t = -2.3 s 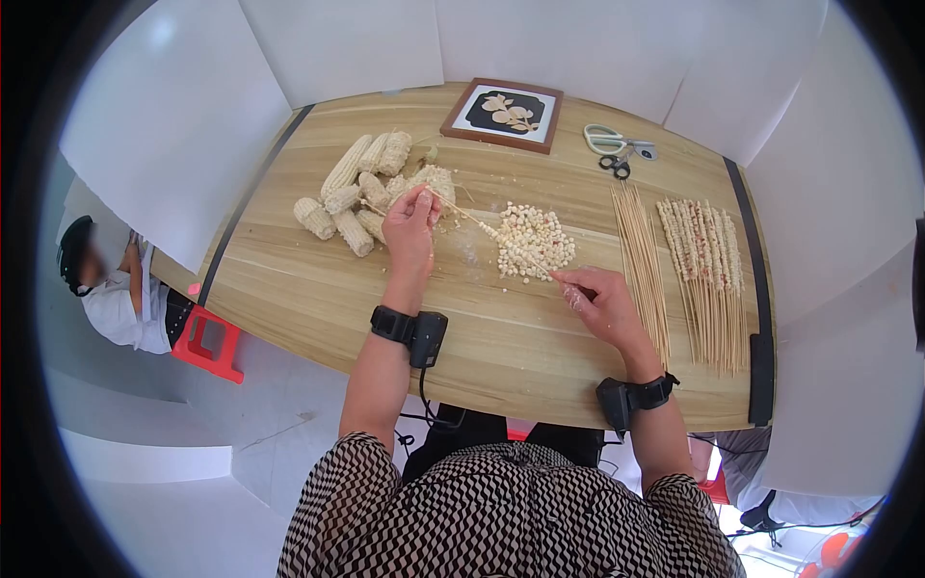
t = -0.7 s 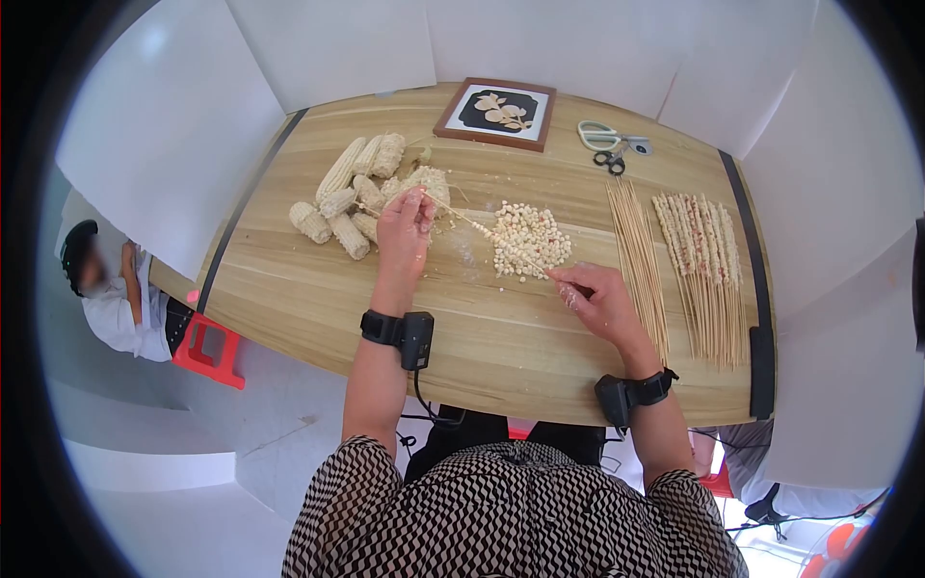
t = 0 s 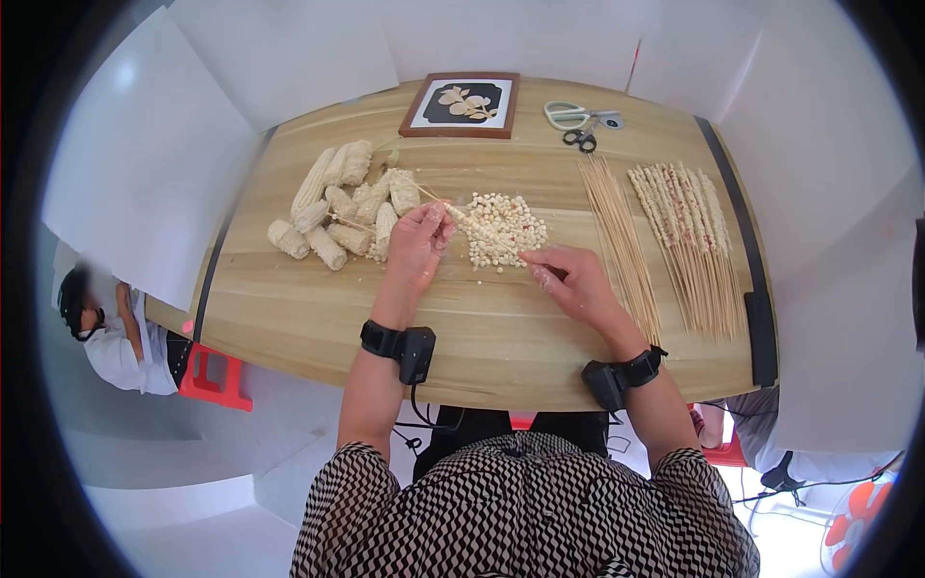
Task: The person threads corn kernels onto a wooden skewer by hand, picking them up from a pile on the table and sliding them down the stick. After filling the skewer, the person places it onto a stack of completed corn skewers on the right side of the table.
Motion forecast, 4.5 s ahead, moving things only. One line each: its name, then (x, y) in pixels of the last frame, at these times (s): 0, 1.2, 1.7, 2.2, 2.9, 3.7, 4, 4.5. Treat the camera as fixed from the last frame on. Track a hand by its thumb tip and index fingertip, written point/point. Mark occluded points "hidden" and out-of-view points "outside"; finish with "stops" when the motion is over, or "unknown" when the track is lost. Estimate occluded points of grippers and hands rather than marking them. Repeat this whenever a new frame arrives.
wooden skewer with corn kernels: (474, 224) (453, 228) (454, 229) (452, 230) (467, 227) (488, 197) (488, 198) (473, 203)
left hand: (437, 207)/(447, 203) (385, 200)/(382, 192) (386, 202)/(384, 193) (385, 202)/(381, 196) (414, 204)/(413, 198) (453, 229)/(455, 220) (458, 230)/(459, 222) (421, 205)/(422, 196)
right hand: (537, 272)/(524, 255) (536, 276)/(522, 262) (537, 277)/(522, 261) (534, 278)/(521, 263) (538, 274)/(525, 259) (550, 256)/(541, 239) (549, 256)/(540, 240) (543, 261)/(533, 246)

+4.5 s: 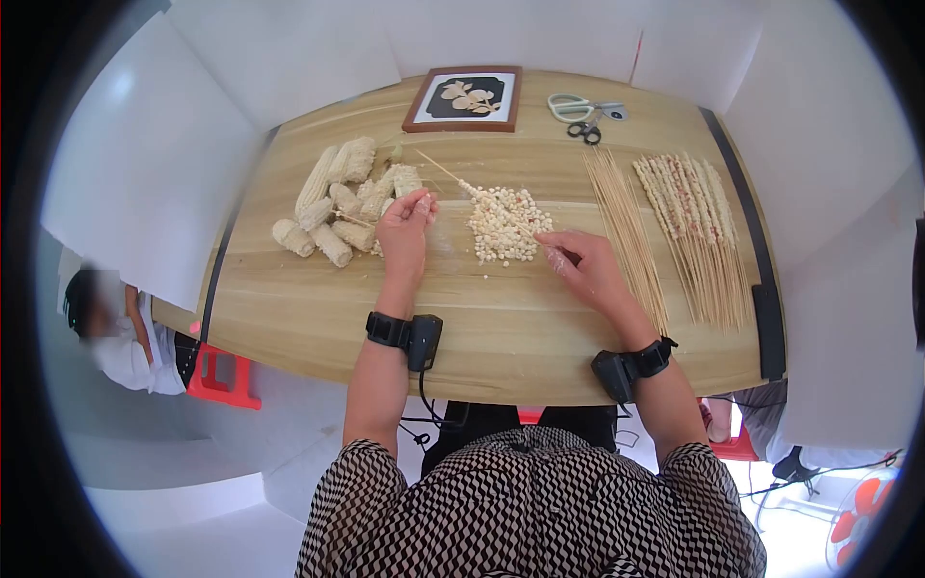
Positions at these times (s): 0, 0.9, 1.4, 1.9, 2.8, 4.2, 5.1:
wooden skewer with corn kernels: (478, 197) (461, 224) (462, 224) (462, 224) (476, 215) (472, 204) (459, 220)
left hand: (426, 200)/(426, 191) (389, 196)/(387, 184) (393, 196)/(391, 186) (396, 197)/(395, 189) (440, 201)/(441, 192) (407, 190)/(405, 180) (393, 186)/(393, 177)
right hand: (550, 254)/(539, 239) (543, 270)/(530, 254) (543, 269)/(530, 253) (540, 269)/(527, 254) (544, 261)/(534, 246) (545, 261)/(535, 245) (539, 271)/(526, 256)

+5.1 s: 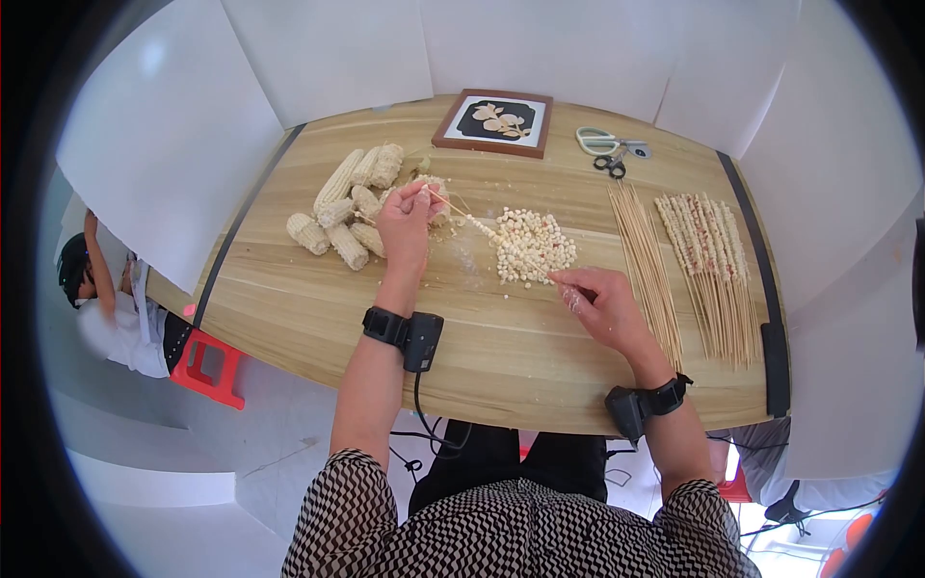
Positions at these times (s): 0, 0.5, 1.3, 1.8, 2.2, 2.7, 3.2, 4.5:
wooden skewer with corn kernels: (488, 233) (494, 232) (528, 207) (529, 210) (527, 210) (525, 213) (522, 212) (489, 232)
left hand: (423, 191)/(423, 183) (433, 194)/(434, 186) (484, 225)/(485, 216) (493, 241)/(498, 230) (493, 233)/(491, 226) (496, 237)/(496, 230) (492, 229)/(492, 222) (429, 194)/(427, 186)
right hand: (566, 292)/(554, 276) (567, 291)/(556, 277) (581, 275)/(574, 257) (581, 276)/(572, 258) (580, 276)/(571, 259) (577, 277)/(570, 261) (576, 278)/(568, 261) (566, 293)/(554, 276)

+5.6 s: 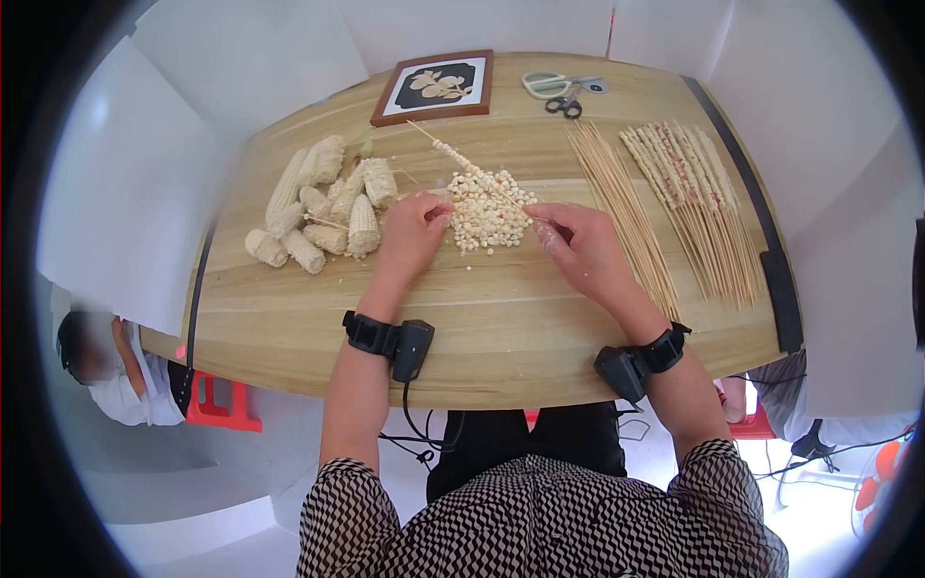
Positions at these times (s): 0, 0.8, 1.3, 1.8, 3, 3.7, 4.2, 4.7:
wooden skewer with corn kernels: (467, 165) (464, 167) (462, 169) (430, 201) (435, 213) (431, 206) (434, 192) (450, 176)
left hand: (447, 217)/(447, 208) (437, 217)/(438, 209) (440, 217)/(436, 212) (356, 178)/(355, 166) (365, 183)/(373, 174) (355, 177)/(370, 170) (379, 180)/(391, 168) (408, 197)/(409, 177)
right hand: (542, 230)/(531, 209) (540, 233)/(529, 211) (539, 234)/(527, 214) (525, 251)/(510, 236) (528, 261)/(512, 245) (524, 255)/(509, 239) (527, 246)/(512, 230) (536, 238)/(524, 220)

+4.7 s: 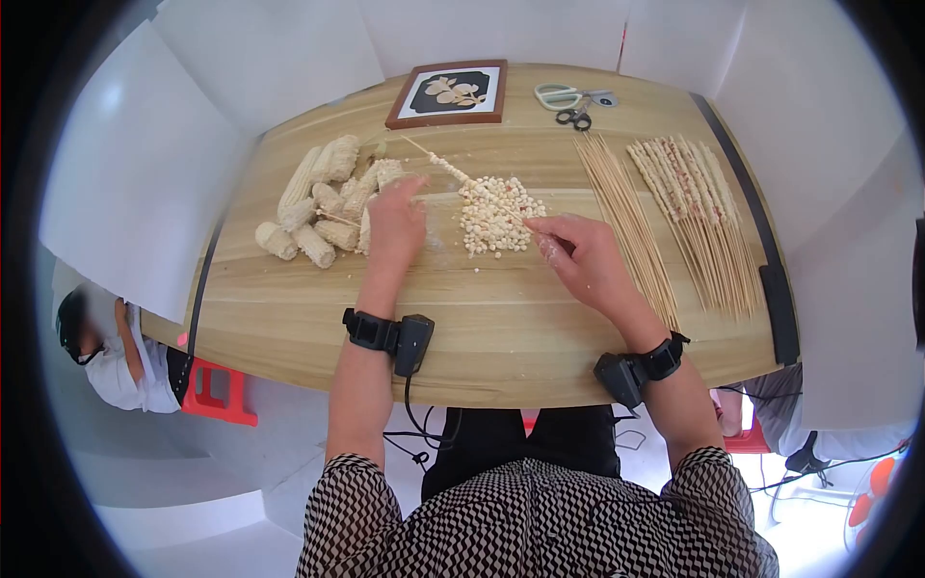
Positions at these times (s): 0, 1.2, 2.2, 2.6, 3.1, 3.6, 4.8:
wooden skewer with corn kernels: (465, 179) (443, 208) (446, 207) (455, 200) (460, 187) (469, 180) (445, 207)
left hand: (422, 198)/(424, 179) (370, 178)/(372, 168) (379, 177)/(379, 170) (405, 177)/(406, 173) (412, 184)/(414, 176) (454, 223)/(452, 213) (379, 180)/(373, 172)
right hand: (544, 242)/(534, 225) (533, 258)/(519, 242) (533, 259)/(519, 243) (535, 255)/(522, 239) (539, 247)/(528, 232) (544, 242)/(533, 226) (531, 257)/(517, 241)

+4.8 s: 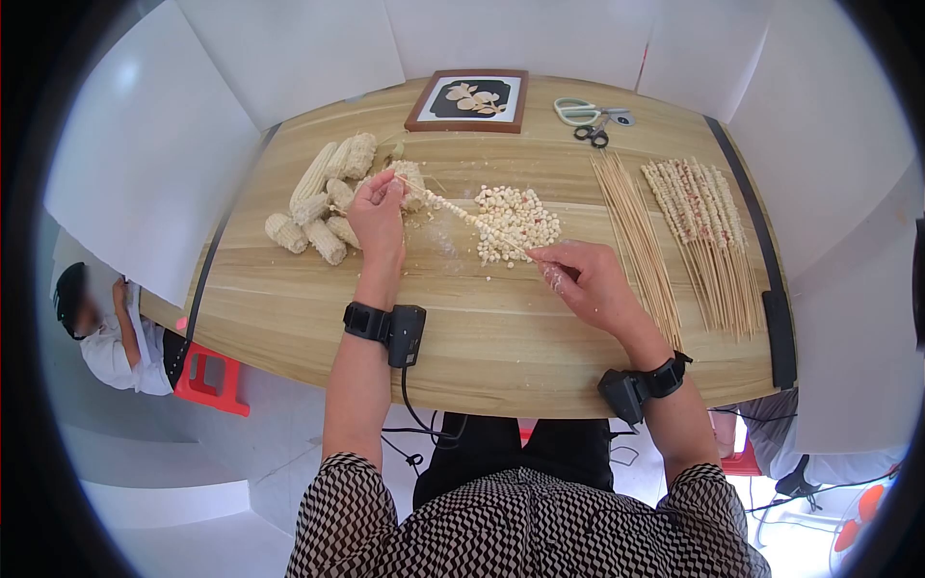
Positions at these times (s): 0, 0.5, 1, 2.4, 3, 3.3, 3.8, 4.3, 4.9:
wooden skewer with corn kernels: (462, 214) (461, 215) (462, 216) (485, 188) (482, 191) (475, 207) (459, 211) stops
left hand: (397, 181)/(391, 172) (395, 181)/(391, 172) (398, 182)/(397, 176) (471, 227)/(474, 214) (461, 202)/(463, 195) (409, 177)/(416, 170) (390, 176)/(397, 167) (393, 177)/(396, 168) (393, 177)/(388, 168)

